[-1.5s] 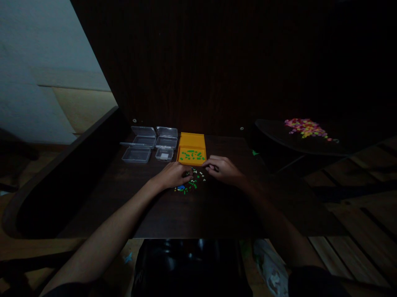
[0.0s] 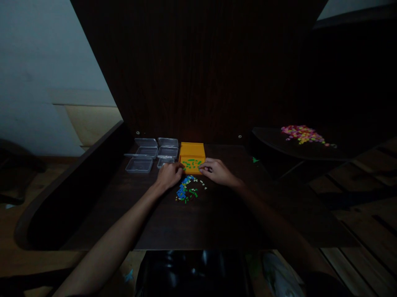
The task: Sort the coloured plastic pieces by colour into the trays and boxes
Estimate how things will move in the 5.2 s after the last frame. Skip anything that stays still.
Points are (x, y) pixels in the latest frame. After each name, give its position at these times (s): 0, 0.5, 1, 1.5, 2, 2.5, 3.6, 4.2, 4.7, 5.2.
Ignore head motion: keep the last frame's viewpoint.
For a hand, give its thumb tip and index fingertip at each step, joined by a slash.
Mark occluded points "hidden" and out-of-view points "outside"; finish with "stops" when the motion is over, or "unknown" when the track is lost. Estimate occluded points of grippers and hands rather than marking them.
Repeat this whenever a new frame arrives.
small green plastic piece: hidden hidden hidden (197, 191) (197, 189) (197, 188) (204, 169) (203, 160) (201, 161) hidden
left hand: (180, 168)/(183, 168) (181, 174)/(184, 170) (185, 181)/(191, 180) (188, 193)/(192, 194) (191, 187)/(192, 190) (191, 188)/(192, 191) (190, 189)/(191, 191) (190, 174)/(191, 175) (187, 168)/(188, 168) (186, 168)/(187, 167)
right hand: (201, 170)/(198, 171) (198, 167)/(195, 166) (202, 175)/(198, 174) (204, 192)/(201, 191) (203, 190)/(198, 189) (202, 191)/(198, 189) (205, 171)/(203, 172) (205, 162)/(202, 163) (203, 163)/(201, 164) (204, 166)/(200, 167)

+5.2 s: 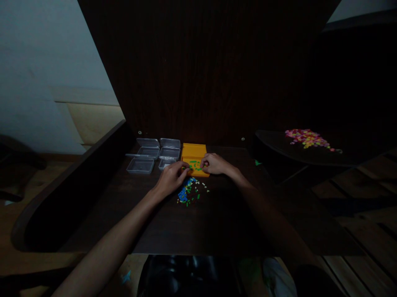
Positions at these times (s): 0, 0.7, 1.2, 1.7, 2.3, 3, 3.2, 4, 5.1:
left hand: (188, 169)/(189, 169) (186, 168)/(188, 167) (186, 169)/(189, 169) (187, 170)/(189, 169) (188, 171)/(190, 170) (187, 170)/(190, 164) (187, 170)/(188, 161) (186, 172)/(185, 165) (191, 189)/(192, 189)
right hand: (206, 168)/(201, 168) (205, 164)/(201, 166) (204, 170)/(203, 172) (208, 168)/(206, 169) (206, 171)/(205, 170) (200, 165)/(196, 165) (195, 167)/(191, 165) (207, 160)/(205, 162) (200, 174)/(197, 175)

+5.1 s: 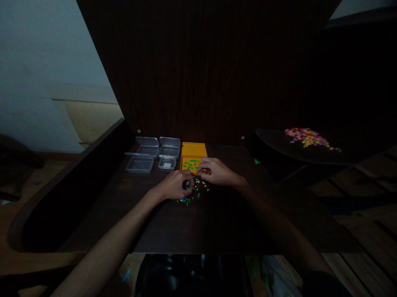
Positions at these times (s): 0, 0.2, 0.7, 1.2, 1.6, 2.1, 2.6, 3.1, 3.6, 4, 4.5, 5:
small green plastic piece: hidden hidden (197, 194) (199, 191) (199, 183) (202, 181) (206, 175) (208, 173) (212, 168) (211, 168) (208, 165) (202, 166)
small green plastic piece: hidden hidden hidden hidden hidden hidden hidden (191, 184) (191, 184) (192, 169) (189, 163) (188, 164)
left hand: (191, 188)/(192, 188) (193, 193)/(193, 194) (192, 190)/(191, 193) (193, 190)/(191, 193) (190, 188)/(194, 190) (192, 189)/(194, 189) (195, 190)/(198, 187) (190, 186)/(195, 186) (192, 186)/(195, 189) (194, 170)/(193, 170) (188, 165)/(189, 163) (188, 165)/(187, 164)
right hand: (200, 173)/(197, 174) (201, 193)/(199, 191) (199, 198)/(198, 197) (201, 192)/(200, 193) (201, 185)/(199, 185) (203, 181)/(203, 182) (207, 175)/(206, 173) (209, 173)/(205, 172) (213, 168)/(209, 165) (211, 171)/(209, 167) (208, 167)/(206, 164) (204, 168)/(201, 168)

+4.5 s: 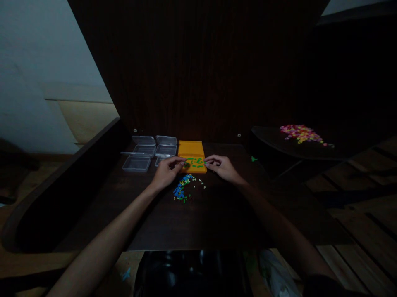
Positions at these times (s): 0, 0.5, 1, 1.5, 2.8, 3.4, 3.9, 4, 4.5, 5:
small green plastic piece: (205, 163) (199, 164) (193, 162) hidden hidden hidden hidden hidden hidden hidden
small green plastic piece: hidden hidden hidden hidden hidden (193, 179) (193, 167) (192, 168) (190, 167) (194, 162)
left hand: (185, 163)/(186, 162) (185, 163)/(184, 162) (188, 166)/(187, 165) (191, 168)/(187, 165) (193, 181)/(194, 181) (193, 180)/(194, 182) (193, 169)/(193, 171) (193, 167)/(192, 170) (192, 166)/(190, 170) (181, 161)/(182, 163)
right hand: (205, 165)/(203, 162) (201, 166)/(198, 166) (197, 164)/(193, 163) (188, 168)/(188, 169) (205, 165)/(201, 166) (204, 169)/(200, 170) (197, 170)/(194, 170) (195, 171)/(192, 170) (191, 170)/(190, 169) (195, 161)/(194, 162)

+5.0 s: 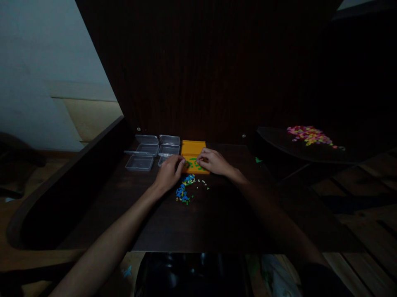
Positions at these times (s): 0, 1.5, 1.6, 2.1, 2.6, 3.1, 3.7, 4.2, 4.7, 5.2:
left hand: (184, 161)/(185, 163) (184, 181)/(186, 179) (184, 183)/(186, 181) (185, 183)/(187, 183) (186, 183)/(188, 184) (187, 183)/(189, 184) (187, 183)/(189, 184) (185, 183)/(188, 185) (185, 183)/(187, 182) (185, 180)/(188, 181)
right hand: (199, 161)/(197, 163) (195, 182)/(189, 180) (193, 185)/(188, 182) (198, 185)/(195, 184) (199, 186)/(197, 185) (199, 183)/(198, 183) (196, 168)/(196, 168) (198, 167)/(199, 167) (197, 174)/(195, 176) (196, 184)/(193, 185)

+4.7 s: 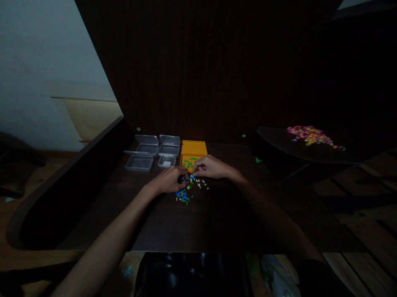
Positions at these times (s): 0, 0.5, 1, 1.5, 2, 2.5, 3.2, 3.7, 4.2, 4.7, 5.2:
left hand: (185, 183)/(187, 182) (185, 180)/(188, 181) (185, 181)/(187, 182) (187, 182)/(188, 183) (188, 174)/(189, 175) (188, 168)/(187, 170) (184, 167)/(188, 168) (190, 173)/(190, 172) (188, 175)/(189, 170) (184, 173)/(187, 170) (183, 178)/(188, 178)
right hand: (197, 174)/(195, 175) (196, 184)/(193, 185) (199, 180)/(196, 182) (198, 170)/(199, 169) (202, 167)/(198, 167) (203, 165)/(197, 167) (198, 167)/(199, 168) (200, 163)/(197, 164) (195, 169)/(192, 168) stops

